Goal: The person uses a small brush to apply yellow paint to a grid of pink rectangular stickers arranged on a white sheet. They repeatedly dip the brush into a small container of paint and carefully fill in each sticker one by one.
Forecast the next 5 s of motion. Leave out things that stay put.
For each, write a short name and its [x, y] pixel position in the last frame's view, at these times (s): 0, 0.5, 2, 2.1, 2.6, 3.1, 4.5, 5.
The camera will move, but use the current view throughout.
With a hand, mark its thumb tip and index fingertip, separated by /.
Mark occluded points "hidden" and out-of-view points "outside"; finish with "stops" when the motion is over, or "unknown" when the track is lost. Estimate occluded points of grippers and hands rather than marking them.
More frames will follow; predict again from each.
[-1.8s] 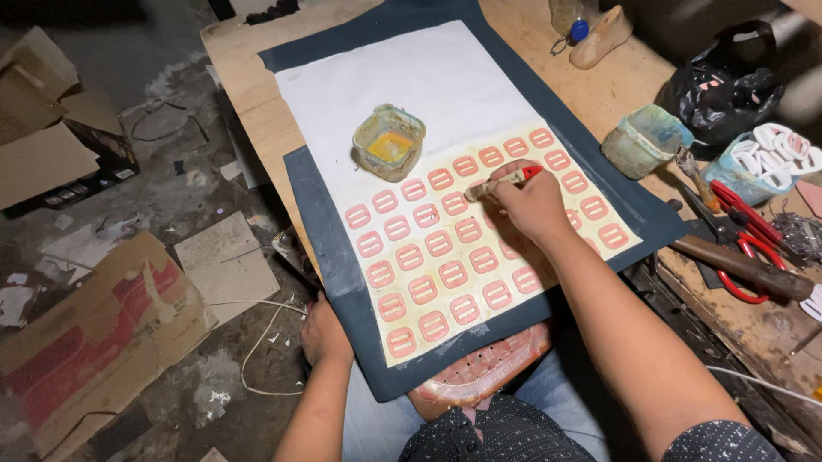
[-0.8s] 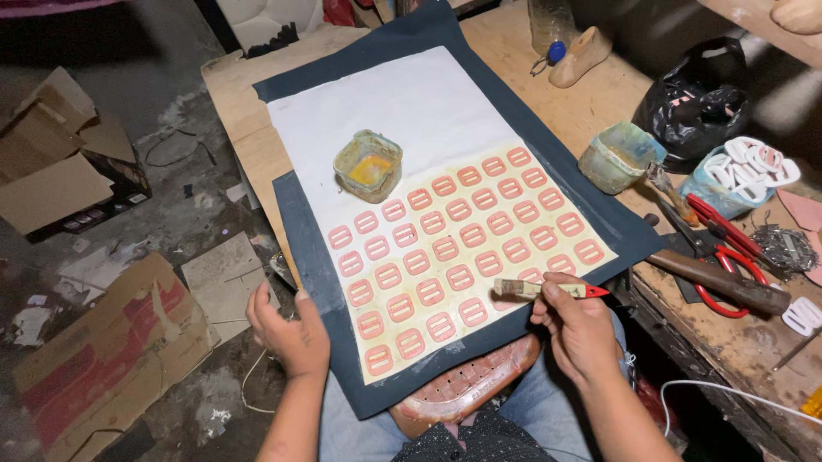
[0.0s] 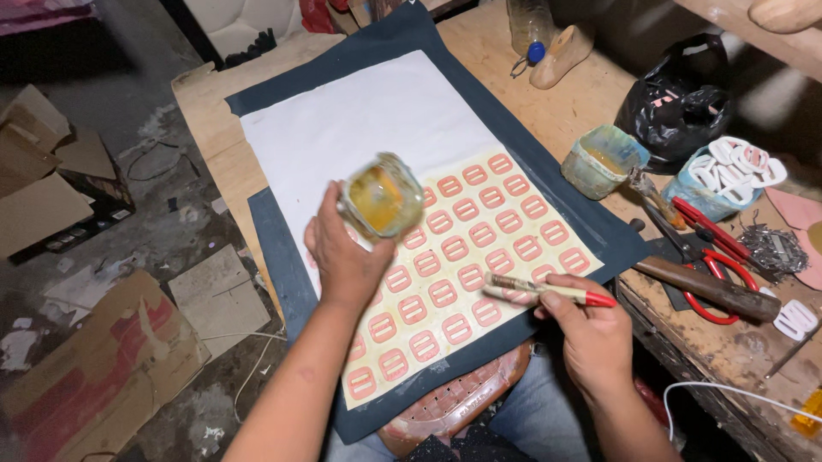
small brush with red-tipped handle: [550, 291] [463, 297] [500, 171] [501, 172] [502, 161] [532, 159] [526, 181] [520, 166]
small square container of yellow paint: [381, 199] [443, 285] [387, 270] stops
left hand: [395, 238]/[331, 188] [451, 320]/[400, 268] [262, 351]/[233, 360] [272, 345]/[236, 353] [288, 337]/[252, 338] [290, 337]/[254, 339] [281, 369]/[236, 370] [293, 370]/[253, 366]
right hand: [549, 298]/[547, 283] [463, 300]/[465, 285] [495, 176]/[496, 176] [494, 180]/[497, 180] [491, 162]/[503, 165] [525, 161]/[534, 161] [520, 176]/[520, 187] [510, 166]/[517, 178]

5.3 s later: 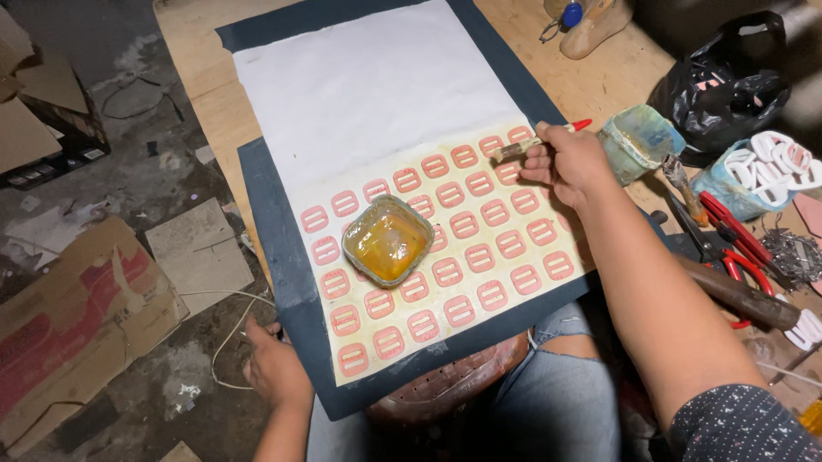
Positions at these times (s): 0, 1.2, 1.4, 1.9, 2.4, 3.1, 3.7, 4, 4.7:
small brush with red-tipped handle: [539, 141] [539, 168] [558, 195] [510, 144] [497, 146] [441, 273] [508, 207] [451, 192] [409, 167]
small square container of yellow paint: [388, 241] [388, 241] [388, 241] [391, 239] [394, 238] [390, 278] [316, 227] [313, 216] [317, 218]
left hand: [278, 330]/[247, 312] [280, 311]/[251, 297] [275, 310]/[235, 300] [419, 284]/[340, 233] [424, 277]/[345, 223] [402, 312]/[355, 264] [362, 257]/[274, 233] [357, 246]/[268, 220] [310, 321]/[300, 308]
right hand: [539, 126]/[534, 140] [541, 160]/[536, 164] [559, 188]/[552, 189] [509, 144]/[509, 139] [499, 140]/[494, 143] [438, 283]/[439, 269] [512, 200]/[500, 208] [443, 194]/[444, 196] [399, 177]/[414, 171]

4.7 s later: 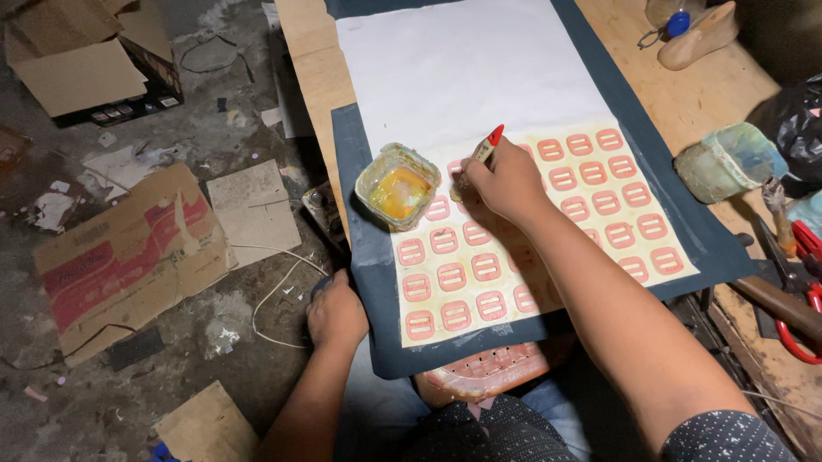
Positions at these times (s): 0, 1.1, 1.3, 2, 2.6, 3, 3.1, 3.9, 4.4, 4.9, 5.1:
small brush with red-tipped handle: [480, 155] [479, 191] [484, 222] [509, 211] [512, 187] [508, 196] [504, 201] [502, 210] [509, 198] [502, 195] [530, 175]
left hand: [356, 290]/[347, 276] [366, 276]/[360, 278] stops
right hand: [470, 164]/[484, 160] [472, 204]/[473, 195] [479, 229]/[476, 220] [502, 222]/[498, 214] [504, 198]/[502, 192] [503, 207]/[501, 200] [497, 209]/[495, 200] [497, 219]/[493, 211] [502, 208]/[495, 211] [495, 203]/[491, 200] [515, 181]/[515, 171]

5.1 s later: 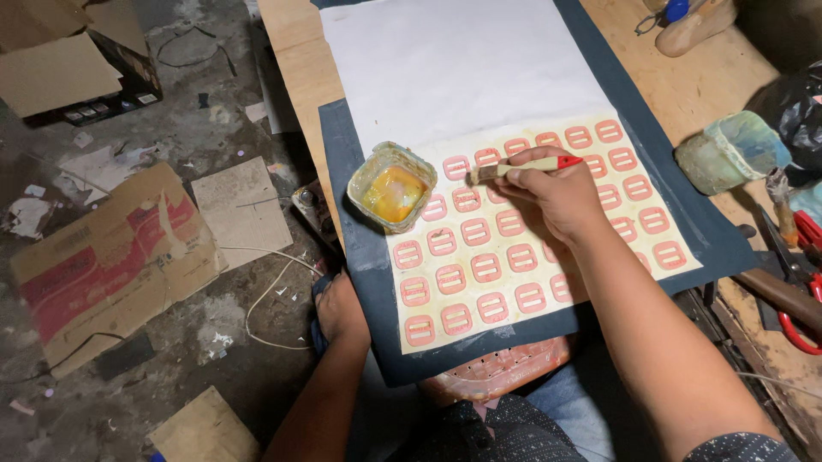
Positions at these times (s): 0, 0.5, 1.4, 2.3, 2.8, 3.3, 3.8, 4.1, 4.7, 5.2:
small brush with red-tipped handle: [525, 168] [522, 202] [473, 163] [506, 218] [507, 186] [513, 163] [474, 157] [515, 150] [522, 157] [489, 165]
right hand: [511, 175]/[511, 165] [512, 211]/[507, 206] [467, 177]/[462, 170] [500, 226]/[495, 219] [495, 199]/[494, 193] [493, 174]/[493, 171] [468, 176]/[465, 174] [505, 155]/[502, 148] [513, 163]/[511, 156] [477, 176]/[474, 174]

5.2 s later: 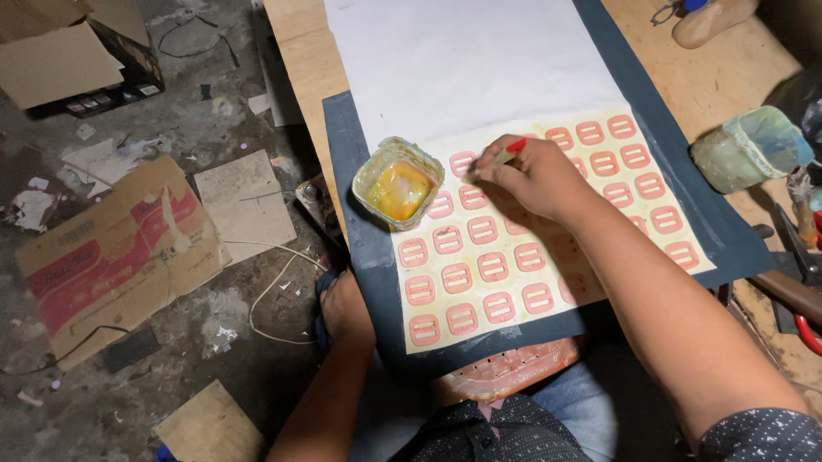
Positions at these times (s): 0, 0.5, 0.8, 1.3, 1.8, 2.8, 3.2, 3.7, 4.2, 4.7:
small brush with red-tipped handle: [497, 159] [412, 165] [410, 178] [512, 124] [491, 120] [511, 123] [474, 127] [477, 136] [493, 131] [492, 153]
right hand: [485, 170]/[481, 169] [422, 174]/[412, 160] [411, 189]/[401, 178] [506, 113]/[510, 112] [479, 123]/[491, 121] [502, 123]/[513, 120] [470, 135]/[470, 127] [468, 151]/[466, 146] [486, 146]/[483, 141] [488, 163]/[484, 165]

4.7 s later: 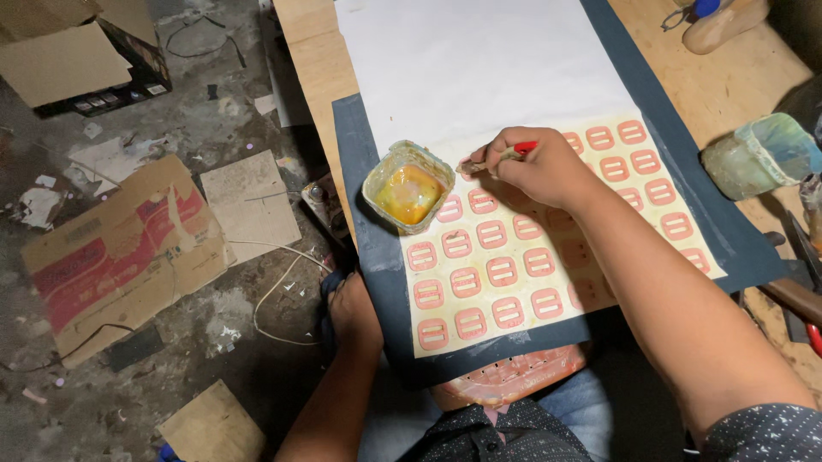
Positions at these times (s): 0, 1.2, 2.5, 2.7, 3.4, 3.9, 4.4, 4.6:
small brush with red-tipped handle: [500, 157] [471, 123] [520, 173] [506, 176] [485, 128] [479, 113] [508, 111] [499, 114]
right hand: [496, 167]/[492, 168] [455, 144]/[454, 135] [507, 180]/[511, 173] [493, 180]/[495, 176] [467, 132]/[484, 139] [459, 119]/[486, 123] [483, 112]/[502, 121] [480, 121]/[494, 122]

